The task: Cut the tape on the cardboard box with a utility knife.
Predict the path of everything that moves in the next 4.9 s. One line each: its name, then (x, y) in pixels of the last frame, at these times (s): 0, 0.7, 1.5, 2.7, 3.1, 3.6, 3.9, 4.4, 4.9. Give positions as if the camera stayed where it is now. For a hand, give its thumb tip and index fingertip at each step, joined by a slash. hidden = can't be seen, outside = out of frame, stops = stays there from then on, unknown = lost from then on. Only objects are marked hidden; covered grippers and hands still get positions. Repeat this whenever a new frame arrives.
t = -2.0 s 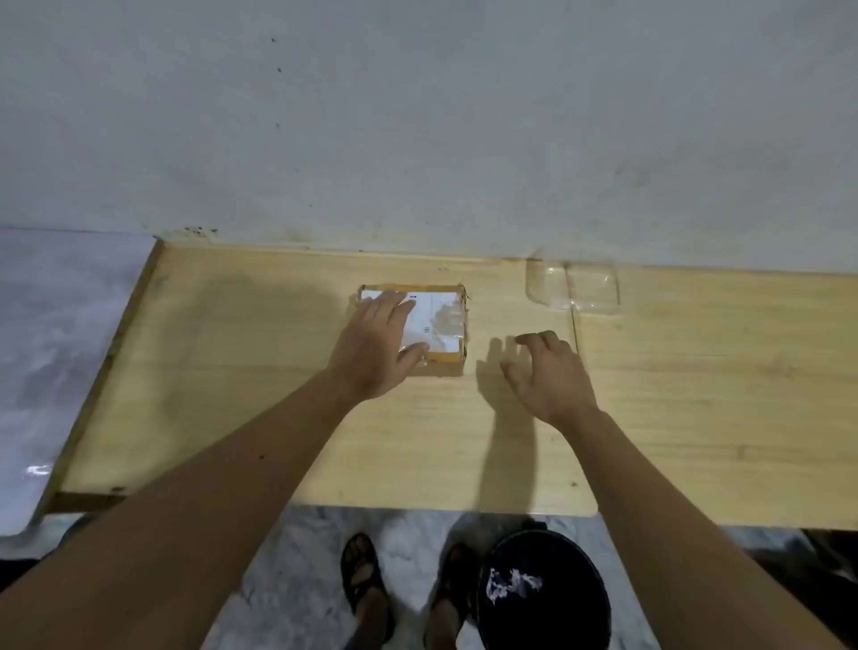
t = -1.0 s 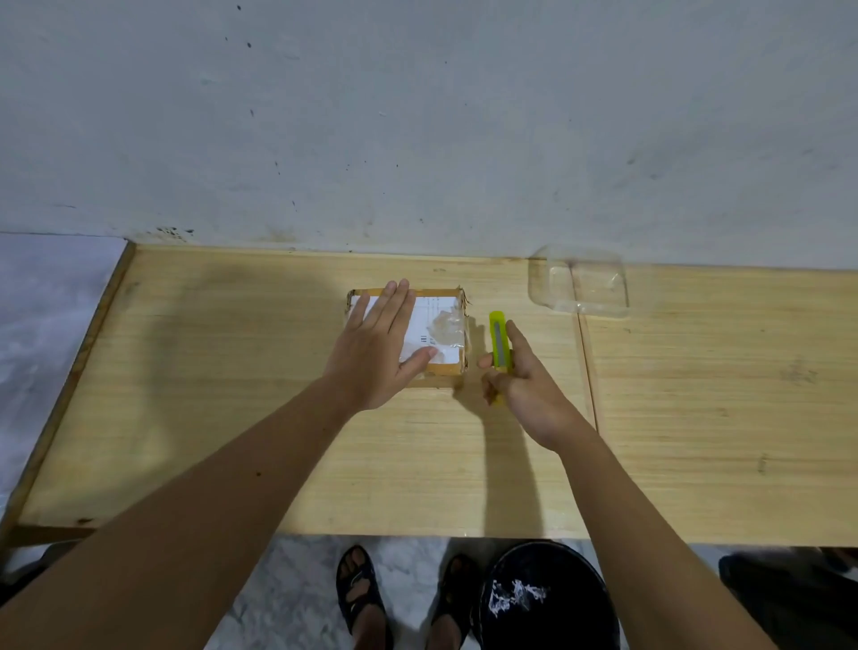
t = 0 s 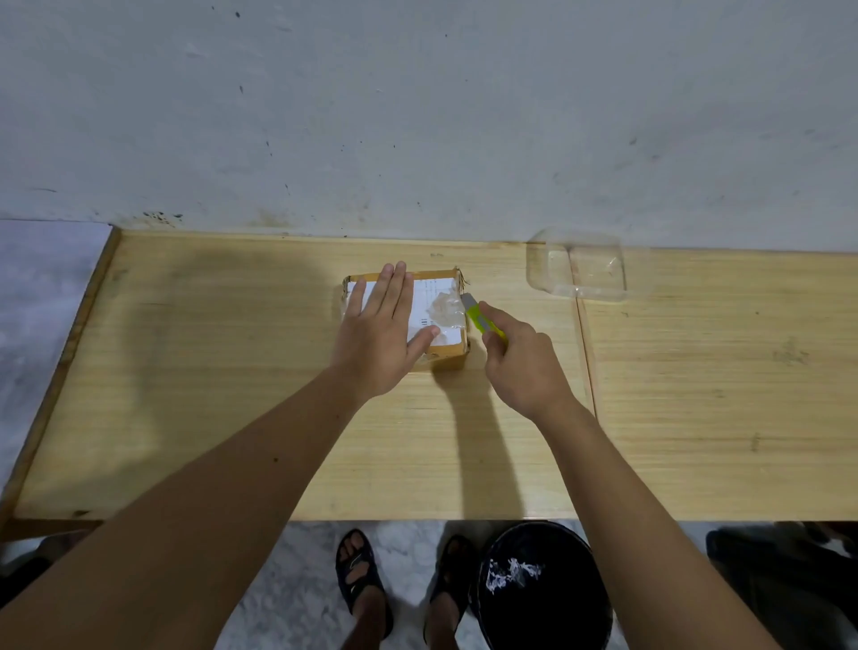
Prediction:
cardboard box: (408, 318) (408, 314) (442, 294) (446, 293) (445, 290) (460, 295) (474, 286) (480, 282) (480, 282)
yellow-green utility knife: (483, 322) (488, 367) (520, 359) (460, 376) (491, 361) (530, 375) (531, 375) (529, 357) (509, 362)
left hand: (429, 326)/(401, 277) (431, 320)/(404, 270) (468, 323)/(420, 265) (433, 352)/(414, 268) (461, 340)/(417, 272) (407, 353)/(446, 280) (448, 351)/(458, 281) (463, 350)/(467, 279) (468, 349)/(469, 276)
right hand: (494, 332)/(480, 299) (494, 374)/(485, 341) (521, 365)/(525, 333) (463, 381)/(463, 349) (494, 369)/(499, 338) (527, 383)/(534, 351) (526, 384)/(534, 351) (525, 365)/(538, 333) (505, 375)/(517, 341)

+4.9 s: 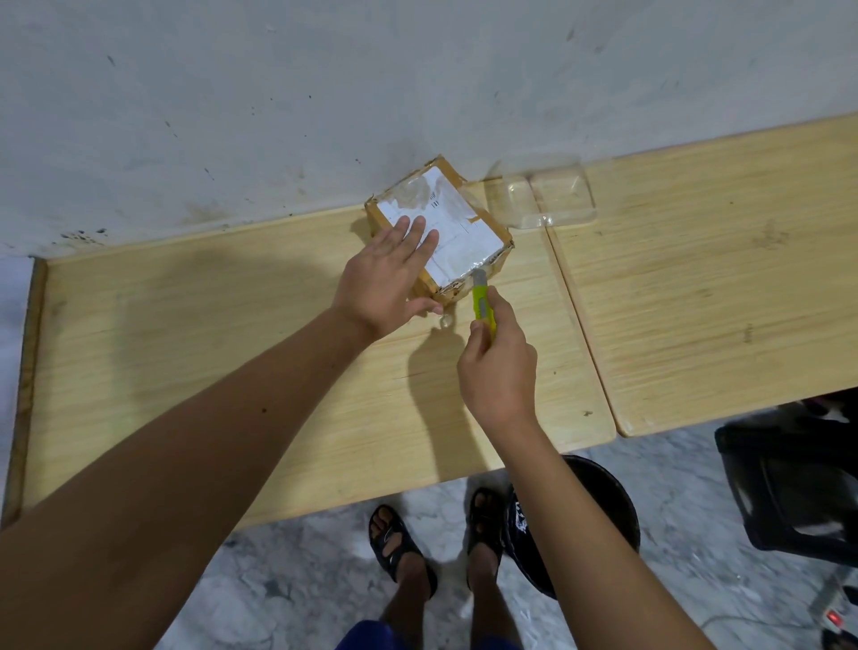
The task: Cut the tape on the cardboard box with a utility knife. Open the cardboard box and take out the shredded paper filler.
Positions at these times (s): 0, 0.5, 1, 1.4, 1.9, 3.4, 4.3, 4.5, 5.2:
cardboard box: (440, 230) (436, 231) (433, 234) (432, 234) (433, 235) (410, 251) (381, 257) (383, 259) (371, 249)
yellow-green utility knife: (483, 306) (475, 320) (543, 348) (550, 348) (623, 288) (607, 278) stops
left hand: (442, 304)/(427, 227) (438, 307)/(421, 230) (425, 304)/(418, 230) (420, 304)/(418, 229) (415, 305)/(419, 233) (362, 308)/(390, 242) (381, 317)/(308, 258) (380, 319)/(304, 250) (370, 327)/(315, 230)
right hand: (483, 321)/(490, 284) (475, 333)/(478, 295) (533, 359)/(542, 305) (538, 383)/(543, 307) (608, 289)/(630, 281) (502, 223)/(510, 199) (438, 266)/(454, 245) (437, 241)/(437, 218) (387, 158)/(396, 160)

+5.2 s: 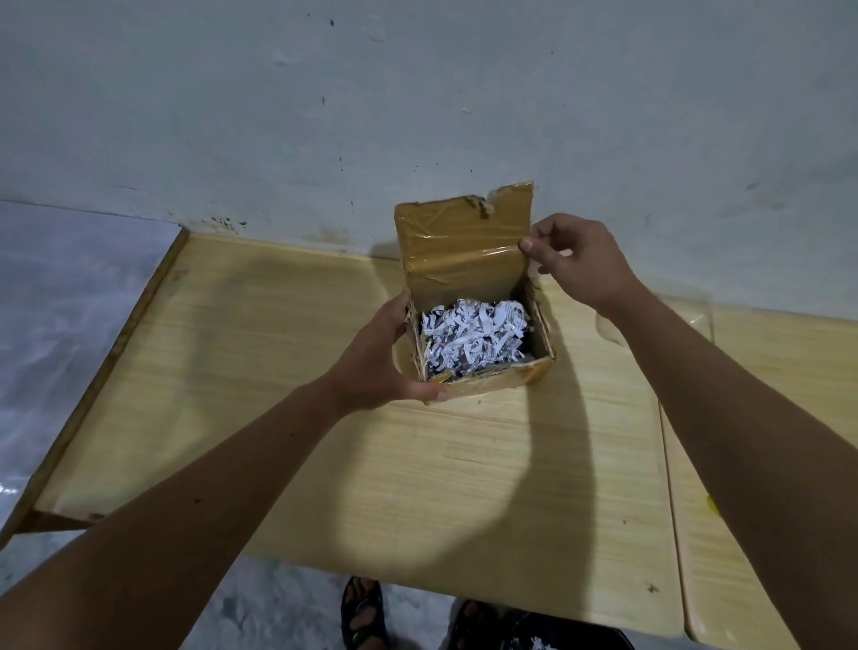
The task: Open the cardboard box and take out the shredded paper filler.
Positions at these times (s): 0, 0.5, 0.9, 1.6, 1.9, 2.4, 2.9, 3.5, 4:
cardboard box: (475, 322) (479, 316) (483, 317) (484, 318) (482, 316) (482, 316) (475, 309) (472, 319) (432, 306)
shredded paper filler: (473, 336) (473, 336) (473, 336) (453, 347) (451, 347) (453, 343) (452, 327) (503, 326) (549, 388)
left hand: (447, 399)/(429, 287) (440, 395)/(419, 292) (438, 393)/(420, 287) (435, 394)/(423, 290) (435, 395)/(423, 289) (435, 394)/(421, 288) (425, 394)/(426, 286) (421, 391)/(423, 289) (375, 376)/(382, 273)
right hand: (521, 243)/(528, 247) (532, 247)/(534, 253) (511, 313)/(521, 278) (470, 375)/(451, 319) (460, 374)/(456, 332) (466, 377)/(467, 334) (476, 367)/(482, 322) (534, 364)/(547, 325) (565, 430)/(559, 383)

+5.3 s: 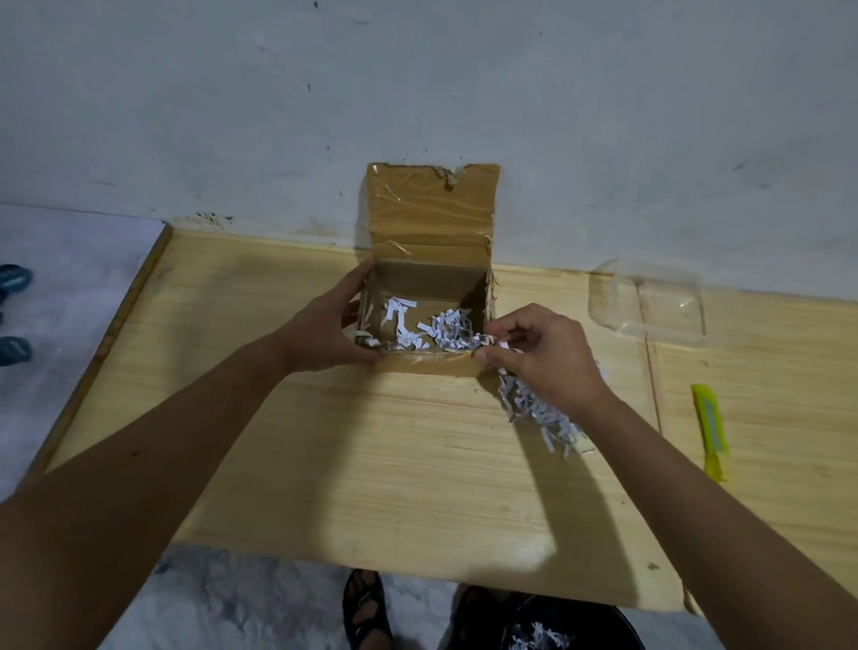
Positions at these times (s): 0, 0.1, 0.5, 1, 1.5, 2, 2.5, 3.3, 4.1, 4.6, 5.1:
left hand: (377, 364)/(374, 261) (376, 366)/(372, 263) (373, 367)/(376, 267) (377, 371)/(374, 271) (383, 369)/(371, 275) stops
right hand: (479, 354)/(487, 331) (480, 355)/(486, 337) (529, 347)/(526, 339) (550, 364)/(552, 345) (413, 326)/(415, 291) (402, 348)/(387, 312) (389, 343)/(378, 307) (364, 333)/(375, 350) (401, 327)/(400, 329) (393, 338)/(380, 318) (399, 349)/(378, 345)

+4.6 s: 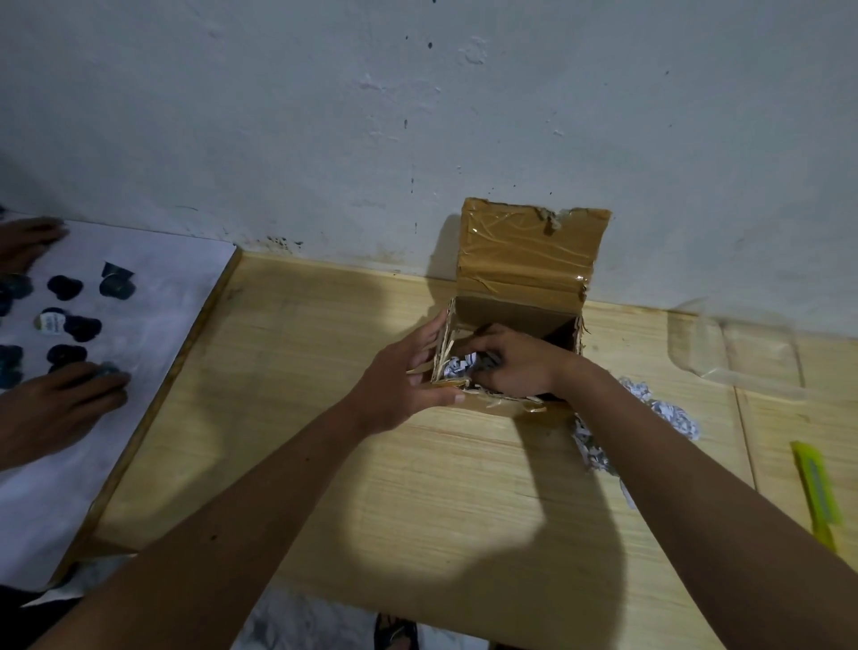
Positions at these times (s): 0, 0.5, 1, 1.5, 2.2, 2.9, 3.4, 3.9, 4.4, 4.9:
right hand: (466, 375)/(450, 352) (471, 386)/(448, 380) (461, 388)/(450, 380) (497, 337)/(494, 332) (659, 405)/(651, 399) (553, 376)/(542, 336) (501, 378)/(488, 372) (506, 367)/(483, 372) (483, 369)/(479, 359) (638, 389)/(640, 374)

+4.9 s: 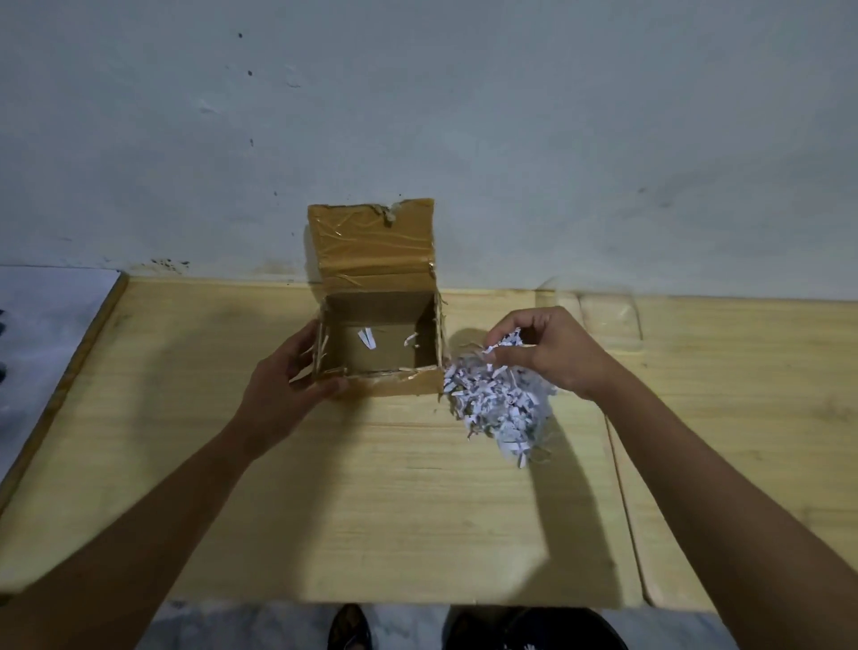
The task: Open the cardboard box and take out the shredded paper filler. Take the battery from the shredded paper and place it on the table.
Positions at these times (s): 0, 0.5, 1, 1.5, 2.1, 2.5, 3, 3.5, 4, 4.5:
shredded paper filler: (499, 398) (499, 398) (515, 401) (510, 391) (514, 371) stops
green battery pack: hidden hidden hidden (514, 430) (514, 430) (514, 430) (510, 429) (549, 429) (608, 369) (606, 370)
left hand: (350, 389)/(322, 322) (381, 375)/(331, 320) (523, 461)/(511, 361) (501, 408)/(500, 371) (512, 382)/(483, 390) (506, 385)/(483, 384) (507, 384)/(481, 377) (503, 381)/(474, 382) (504, 384)/(489, 388) (506, 382)/(477, 383)
right hand: (487, 355)/(487, 342) (522, 393)/(516, 376) (529, 455)/(516, 373) (517, 422)/(518, 380) (532, 395)/(529, 355) (539, 422)/(535, 410) (523, 451)/(522, 416) (567, 450)/(564, 419) (629, 383)/(624, 358) (605, 379)/(603, 361)

